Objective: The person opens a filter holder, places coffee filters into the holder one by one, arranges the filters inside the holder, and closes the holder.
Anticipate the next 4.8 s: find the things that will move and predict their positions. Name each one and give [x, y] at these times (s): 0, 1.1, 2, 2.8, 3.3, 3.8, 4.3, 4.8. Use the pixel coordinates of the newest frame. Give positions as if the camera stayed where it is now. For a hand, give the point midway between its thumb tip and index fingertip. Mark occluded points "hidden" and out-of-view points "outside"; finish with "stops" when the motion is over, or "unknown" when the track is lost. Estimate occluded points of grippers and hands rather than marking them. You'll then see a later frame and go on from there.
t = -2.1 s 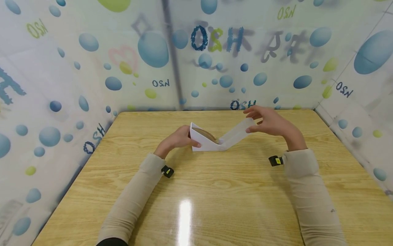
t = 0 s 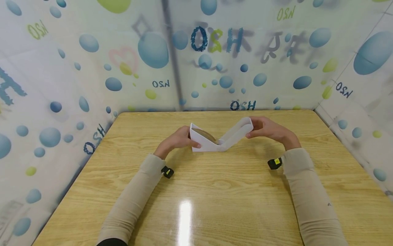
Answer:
right hand: [240, 131] [235, 127] [233, 127] [231, 127] [230, 127] [229, 127] [226, 127] [224, 129]

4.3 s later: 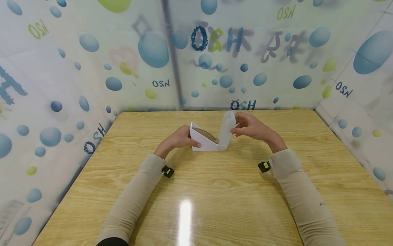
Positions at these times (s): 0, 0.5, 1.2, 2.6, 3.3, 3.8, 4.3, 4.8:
right hand: [226, 126] [224, 129] [222, 131] [219, 135] [218, 137] stops

